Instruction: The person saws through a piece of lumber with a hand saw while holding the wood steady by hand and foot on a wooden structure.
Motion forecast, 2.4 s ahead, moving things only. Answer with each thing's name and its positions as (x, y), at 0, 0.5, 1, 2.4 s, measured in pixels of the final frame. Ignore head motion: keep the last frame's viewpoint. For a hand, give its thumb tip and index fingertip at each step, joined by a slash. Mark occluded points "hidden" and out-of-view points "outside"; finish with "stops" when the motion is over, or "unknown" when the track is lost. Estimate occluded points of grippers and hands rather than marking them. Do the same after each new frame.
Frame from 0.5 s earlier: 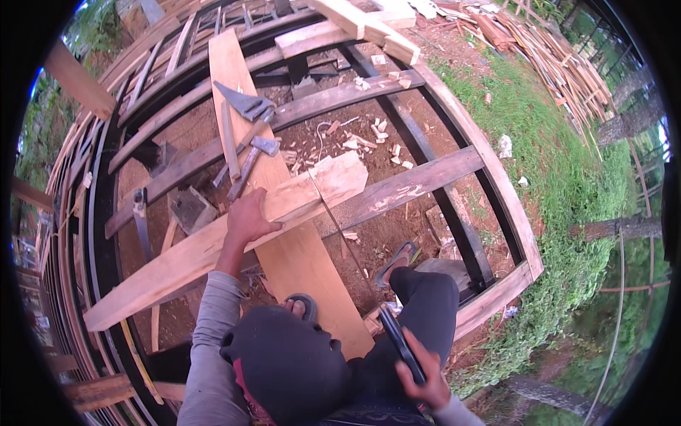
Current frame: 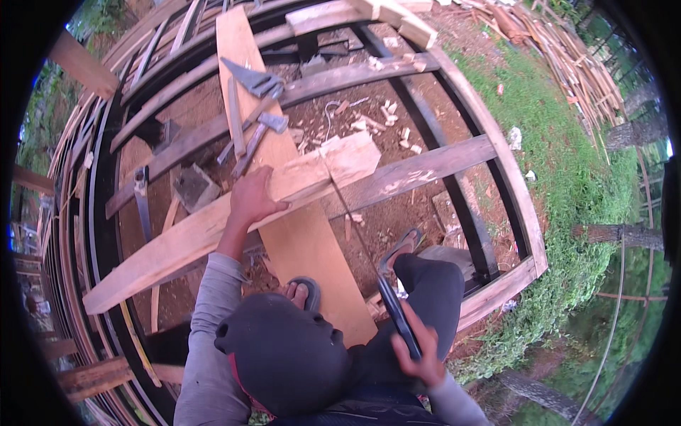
hand saw with black handle: (370, 261) (363, 250) (340, 197) (369, 246)
right hand: (392, 336)/(401, 299) (383, 316)/(392, 280) (361, 267)/(370, 235) (393, 327)/(393, 317)

